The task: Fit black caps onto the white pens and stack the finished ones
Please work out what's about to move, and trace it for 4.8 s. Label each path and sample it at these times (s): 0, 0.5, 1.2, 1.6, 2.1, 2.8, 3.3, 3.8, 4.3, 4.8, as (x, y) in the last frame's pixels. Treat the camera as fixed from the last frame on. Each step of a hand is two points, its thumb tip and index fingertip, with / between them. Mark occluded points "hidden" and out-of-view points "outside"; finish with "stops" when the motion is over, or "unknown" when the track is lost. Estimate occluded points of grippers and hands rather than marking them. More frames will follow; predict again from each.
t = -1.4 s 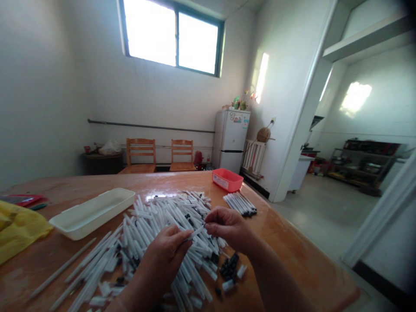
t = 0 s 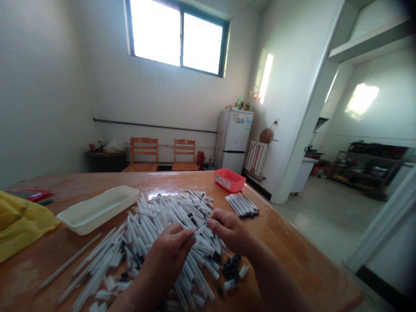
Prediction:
white pen barrel: (200, 231) (200, 231) (199, 231) (199, 232) (198, 231) (200, 234) (199, 231) (199, 233) (181, 226) (171, 214)
left hand: (194, 239)/(197, 242) (195, 240)/(198, 242) (195, 240)/(197, 242) (194, 240)/(197, 243) (195, 239)/(195, 249) (198, 243)/(197, 256) (195, 240)/(197, 242) (195, 241)/(196, 248) (187, 230)/(188, 228) (178, 221)/(177, 213)
right hand: (208, 221)/(214, 231) (207, 221)/(215, 233) (209, 217)/(215, 232) (207, 219)/(215, 233) (207, 223)/(210, 231) (207, 221)/(215, 232) (210, 215)/(214, 231) (207, 220)/(213, 233) (220, 224)/(226, 232) (233, 245)/(230, 242)

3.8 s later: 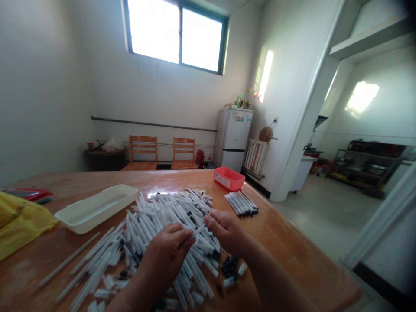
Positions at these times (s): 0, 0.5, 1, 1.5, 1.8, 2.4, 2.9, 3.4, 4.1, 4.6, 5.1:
white pen barrel: (198, 231) (180, 225) (169, 212) (162, 212) (160, 211) (156, 216) (162, 220) (164, 221) (172, 224) stops
left hand: (194, 239)/(195, 246) (186, 228)/(187, 226) (176, 219)/(176, 212) (174, 216)/(161, 201) (172, 216)/(156, 200) (160, 211)/(141, 203) (158, 211)/(140, 204) (161, 211)/(142, 204) (168, 214)/(148, 205) (169, 216)/(146, 208) (169, 216)/(146, 209)
right hand: (206, 218)/(212, 232) (219, 223)/(225, 230) (232, 243)/(229, 240) (231, 243)/(230, 241) (222, 232)/(216, 223) (199, 222)/(201, 220) (197, 224)/(201, 223) (188, 236)/(192, 232) (189, 231)/(192, 231) (190, 228)/(193, 228) (190, 227)/(193, 227)

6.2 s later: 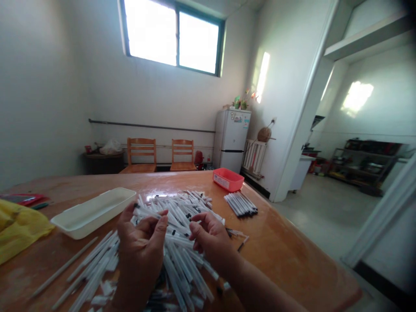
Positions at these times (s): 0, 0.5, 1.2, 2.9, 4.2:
white pen barrel: (177, 222) (192, 222) (242, 193) (242, 205) hidden
left hand: (171, 218)/(141, 203) (184, 233)/(192, 220) (178, 228)/(176, 211) (174, 227)/(171, 217) (175, 224)/(172, 217)
right hand: (191, 224)/(191, 223) (200, 225)/(196, 227) (249, 202)/(248, 204) (242, 208)/(242, 213) (226, 227)/(223, 227)

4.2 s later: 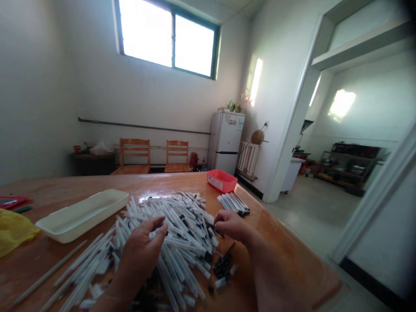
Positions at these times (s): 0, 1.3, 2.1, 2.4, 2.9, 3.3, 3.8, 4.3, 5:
white pen barrel: hidden (178, 232) (178, 230) (162, 224) (162, 224) (165, 228) (167, 233) (175, 237) (185, 243)
thin black ink refill: hidden hidden hidden hidden hidden (225, 233) (221, 230) (215, 201) (211, 212)
left hand: (167, 225)/(165, 218) (182, 236)/(185, 228) (179, 226)/(182, 228) (169, 221)/(168, 218) (168, 221)/(168, 218) (169, 222)/(170, 218) (170, 224)/(172, 220) (178, 233)/(184, 229) (186, 245)/(194, 242)
right hand: (218, 228)/(216, 227) (202, 222)/(206, 228) (208, 218)/(205, 220) (228, 224)/(225, 223) (225, 235)/(222, 231) (225, 236)/(222, 232) (223, 229)/(221, 229) (223, 210)/(218, 202) (223, 199)/(221, 197)

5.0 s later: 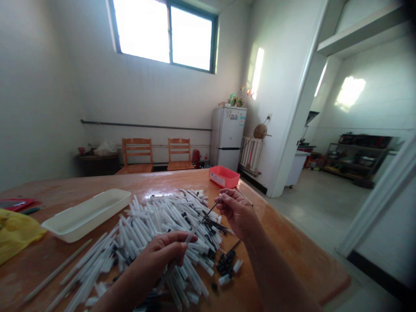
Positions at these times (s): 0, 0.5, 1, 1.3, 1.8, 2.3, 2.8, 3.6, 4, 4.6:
white pen barrel: (187, 241) (188, 242) (188, 241) (185, 234) (187, 233) (183, 234) (182, 231) (190, 238) (193, 240) (194, 240)
thin black ink refill: (212, 209) (204, 219) (197, 226) hidden hidden hidden hidden hidden hidden hidden
small black pen tip: hidden hidden hidden hidden hidden hidden hidden (208, 219) (203, 226) (201, 229)
left hand: (188, 243)/(196, 240) (188, 243)/(197, 240) (189, 242)/(197, 238) (187, 238)/(195, 234) (189, 236)/(196, 231) (185, 233)/(191, 225) (185, 234)/(190, 226) (192, 244)/(200, 234) (194, 247)/(203, 235) (194, 248)/(203, 236)
right hand: (224, 196)/(223, 194) (217, 200)/(220, 195) (210, 204)/(210, 205) (197, 225)/(189, 221) (201, 224)/(191, 218) (229, 230)/(224, 230) (227, 240)/(225, 237) (211, 218)/(210, 220) (205, 226)/(205, 227) (203, 228)/(204, 230)

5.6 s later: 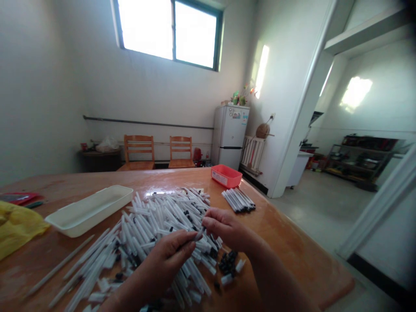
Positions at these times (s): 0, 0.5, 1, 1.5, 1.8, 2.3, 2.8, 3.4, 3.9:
left hand: (197, 246)/(204, 243) (196, 244)/(204, 244) (197, 244)/(202, 248) (197, 245)/(201, 249) (197, 244)/(203, 245) (195, 243)/(199, 245) (196, 243)/(198, 251) (193, 240)/(195, 238) (195, 241)/(197, 244)

